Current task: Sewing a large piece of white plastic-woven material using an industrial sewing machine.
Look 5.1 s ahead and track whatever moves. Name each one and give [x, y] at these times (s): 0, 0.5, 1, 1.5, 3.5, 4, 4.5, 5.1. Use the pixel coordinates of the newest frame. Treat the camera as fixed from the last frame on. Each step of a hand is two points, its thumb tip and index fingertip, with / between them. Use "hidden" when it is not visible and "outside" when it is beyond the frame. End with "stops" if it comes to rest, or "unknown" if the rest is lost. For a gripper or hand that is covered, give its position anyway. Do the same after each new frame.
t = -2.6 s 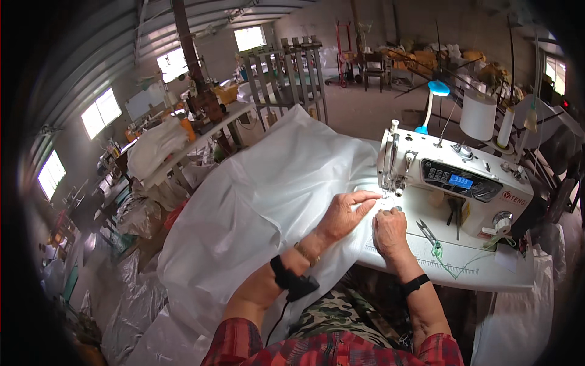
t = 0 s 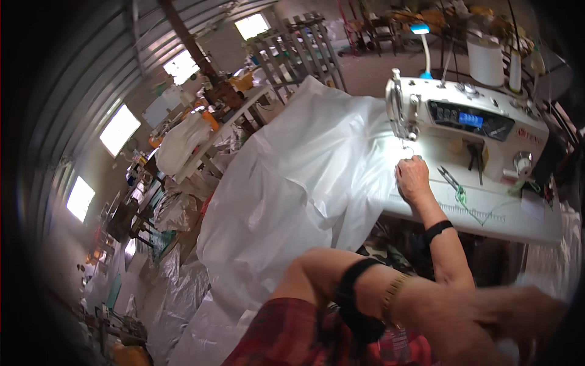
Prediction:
large white plastic-woven sheet: [292, 183] [321, 177] [335, 177] [319, 193] [263, 183] [242, 170] [291, 218] [323, 207]
right hand: [401, 168]/[407, 171] [401, 174]/[406, 175] [409, 176]/[408, 172] [408, 176]/[409, 173] [284, 193]/[283, 192] [321, 207]/[319, 210] [365, 251]/[365, 263] [405, 263]/[403, 267]

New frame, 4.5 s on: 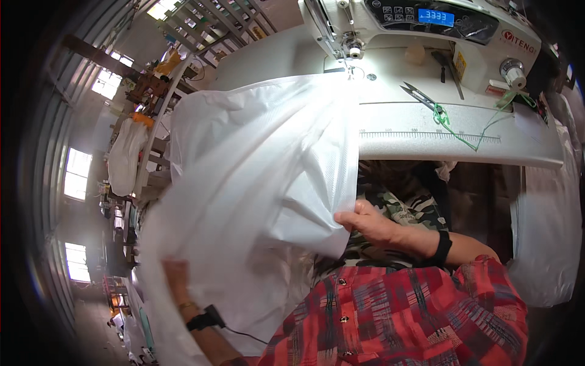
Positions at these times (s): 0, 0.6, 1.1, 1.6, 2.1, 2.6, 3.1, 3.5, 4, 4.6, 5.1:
large white plastic-woven sheet: [251, 188] [278, 168] [282, 166] [282, 166] [287, 151] [265, 156] [270, 143] [283, 120] [278, 149] [276, 169] [275, 170]
left hand: [180, 249]/[177, 248] [327, 200]/[319, 188] [339, 205]/[331, 193] [336, 188]/[327, 179] [297, 173]/[300, 178] [296, 166]/[302, 167] [290, 157]/[294, 163] [286, 132]/[293, 134] [331, 175]/[330, 184] [355, 188]/[350, 192] [363, 200]/[363, 199]
right hand: [340, 209]/[345, 221] [393, 207]/[391, 210] [356, 189]/[359, 193] [367, 196]/[367, 201] [352, 187]/[352, 191] [349, 153]/[346, 142] [343, 166]/[336, 145] [303, 202]/[306, 180] [311, 216]/[304, 207] [383, 200]/[381, 202] [358, 239]/[365, 232]

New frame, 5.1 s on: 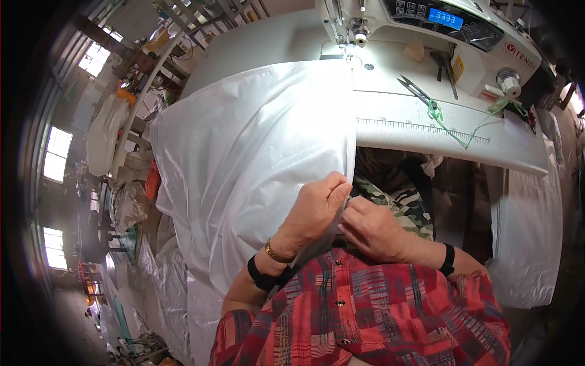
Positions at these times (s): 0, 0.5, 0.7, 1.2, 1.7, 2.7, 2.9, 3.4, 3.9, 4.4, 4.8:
large white plastic-woven sheet: [251, 156] [246, 146] [246, 151] [253, 135] [243, 128] [239, 127] [235, 129] [232, 136] [231, 133] [237, 128] [239, 129]
left hand: [347, 189]/[346, 188] [314, 174]/[313, 175] [326, 197]/[321, 198] [337, 151]/[336, 150] [357, 85]/[339, 81] [347, 83]/[338, 83] [345, 85]/[338, 84] [337, 85]/[340, 88] [339, 86]/[347, 84] [346, 90]/[348, 84] [345, 90]/[342, 74]
right hand: [342, 231]/[349, 223] [289, 179]/[289, 177] [303, 191]/[296, 183] [345, 149]/[350, 163] [333, 148]/[342, 162] [331, 151]/[339, 161] [330, 152]/[339, 161] [347, 87]/[353, 81] [351, 70]/[349, 66] [349, 68]/[350, 69] [346, 70]/[350, 72]

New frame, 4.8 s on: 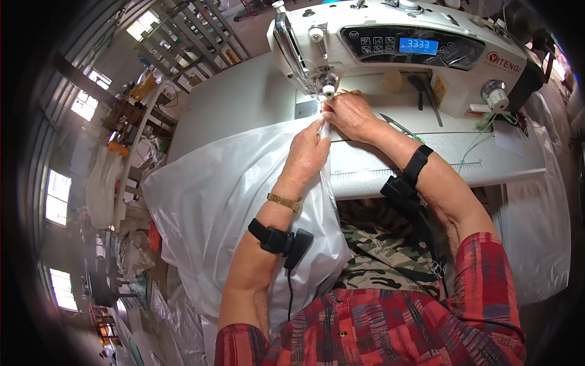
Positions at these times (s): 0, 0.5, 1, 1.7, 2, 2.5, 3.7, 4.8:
large white plastic-woven sheet: [229, 192] [229, 194] [230, 201] [225, 204] [227, 202] [239, 218] [246, 228] [245, 232]
left hand: [326, 139]/[322, 121] [324, 135]/[325, 127] [328, 136]/[323, 133] [325, 132]/[322, 121] [327, 127]/[324, 121] [330, 212]/[326, 204] [328, 263]/[325, 252] [323, 265]/[323, 260]
right hand: [326, 116]/[330, 116] [338, 123]/[333, 118] [337, 129]/[336, 123] [336, 122]/[338, 118] [338, 124]/[339, 121] [364, 228]/[359, 215] [342, 259]/[349, 257] [348, 243]/[349, 246]

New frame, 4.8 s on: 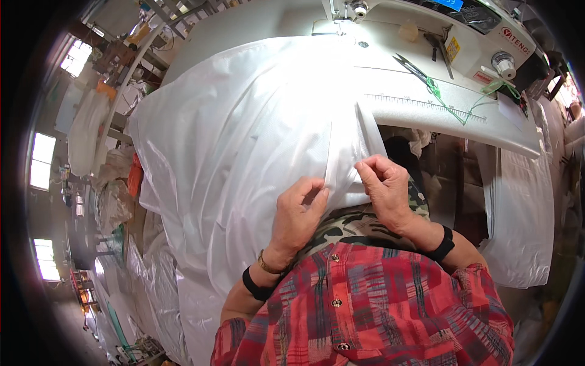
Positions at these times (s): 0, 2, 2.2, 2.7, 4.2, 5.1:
large white plastic-woven sheet: [242, 146] [252, 138] [263, 134] [233, 93] [237, 156] [241, 152]
left hand: [326, 192]/[326, 187] [337, 182]/[338, 184] [331, 181]/[334, 183] [280, 138]/[276, 140] [332, 189]/[338, 181] [356, 188]/[356, 181]
right hand: [357, 166]/[356, 173] [341, 212]/[346, 203] [338, 222]/[342, 212] [233, 174]/[222, 165] [342, 52]/[353, 52] [354, 49]/[360, 46]

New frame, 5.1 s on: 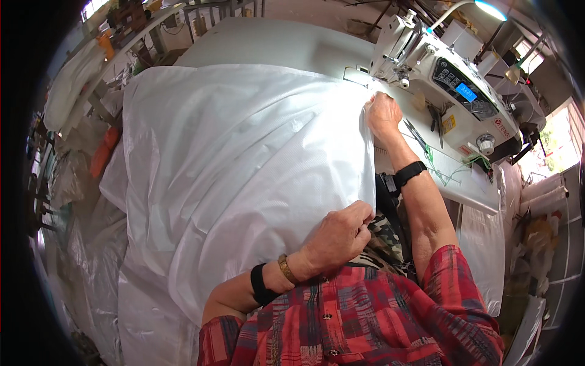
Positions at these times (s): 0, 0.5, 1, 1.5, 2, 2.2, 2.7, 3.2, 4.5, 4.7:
large white plastic-woven sheet: [247, 169] [247, 171] [245, 171] [246, 169] [243, 159] [240, 157] [241, 156] [250, 159] [246, 154] [250, 158]
left hand: [366, 225]/[367, 219] [366, 218]/[364, 210] [361, 210]/[360, 205] [369, 206]/[364, 201] [362, 186]/[359, 183] [364, 177]/[360, 175] [367, 167]/[363, 166] [321, 236]/[325, 211] [239, 248]/[226, 230] [300, 262]/[285, 239]
right hand: [370, 103]/[374, 102] [368, 106]/[369, 105] [367, 107]/[368, 107] [370, 117]/[372, 117] [364, 110]/[366, 112] [369, 107]/[370, 110] [365, 112]/[364, 112] [365, 156]/[378, 143] [322, 191]/[316, 175] [306, 193]/[300, 177]

